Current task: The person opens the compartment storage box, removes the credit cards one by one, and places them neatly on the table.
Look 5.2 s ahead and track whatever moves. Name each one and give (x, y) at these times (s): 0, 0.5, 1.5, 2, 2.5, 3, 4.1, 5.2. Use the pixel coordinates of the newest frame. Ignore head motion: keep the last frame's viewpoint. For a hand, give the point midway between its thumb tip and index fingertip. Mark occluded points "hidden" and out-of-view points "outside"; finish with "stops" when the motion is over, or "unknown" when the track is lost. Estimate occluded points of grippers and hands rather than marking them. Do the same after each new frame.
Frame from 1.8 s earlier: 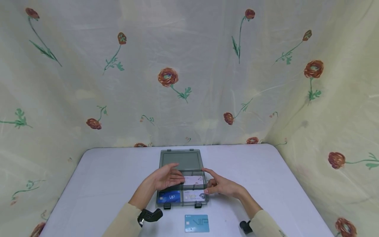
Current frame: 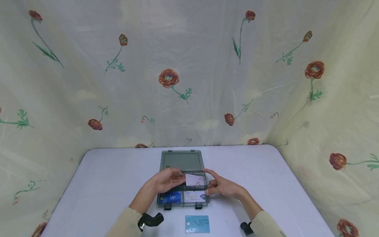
pink floral card: (195, 180) (195, 179) (195, 179) (194, 178) (186, 181) (177, 201) (169, 222) (169, 222)
left hand: (188, 169) (192, 169) (195, 171) (192, 170) (184, 172) (175, 190) (168, 209) (165, 206)

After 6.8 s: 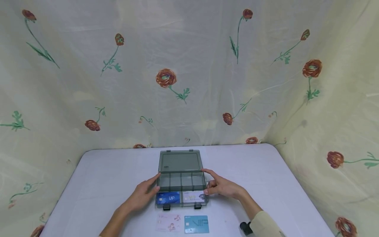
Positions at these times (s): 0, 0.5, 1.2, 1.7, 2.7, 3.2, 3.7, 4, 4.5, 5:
right hand: (208, 176) (207, 176) (207, 176) (207, 176) (208, 170) (195, 172) (190, 179) (189, 181) stops

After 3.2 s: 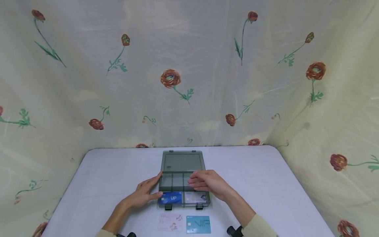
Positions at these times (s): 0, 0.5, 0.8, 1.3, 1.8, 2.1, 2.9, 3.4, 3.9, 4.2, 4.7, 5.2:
right hand: (198, 172) (193, 179) (191, 181) (190, 183) (190, 183) (190, 183) (189, 183) (189, 182) (189, 182) stops

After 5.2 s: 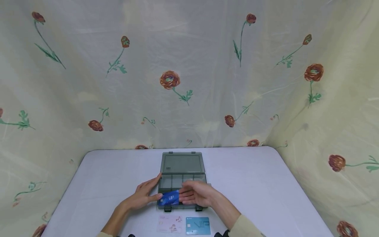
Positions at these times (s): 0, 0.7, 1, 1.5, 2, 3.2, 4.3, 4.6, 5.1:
dark blue VIP card: (169, 198) (170, 198) (170, 198) (170, 197) (171, 196) (191, 217) (199, 234) stops
right hand: (186, 183) (184, 186) (183, 187) (183, 187) (185, 186) (207, 205) (215, 226) stops

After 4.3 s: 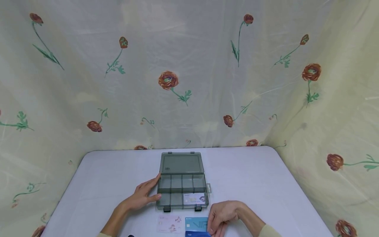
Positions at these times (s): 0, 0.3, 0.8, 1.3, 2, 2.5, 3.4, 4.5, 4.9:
right hand: (215, 226) (215, 228) (214, 228) (214, 227) (214, 229) (215, 227) (214, 227) (211, 184) (207, 173)

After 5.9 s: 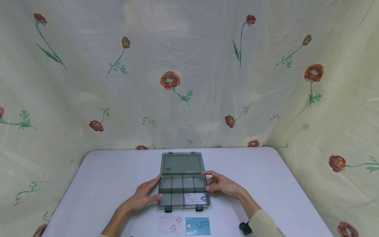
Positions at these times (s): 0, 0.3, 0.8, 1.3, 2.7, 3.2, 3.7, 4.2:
left hand: (169, 179) (168, 175) (181, 176) (186, 182) (188, 181) (191, 180) (194, 182) (196, 184)

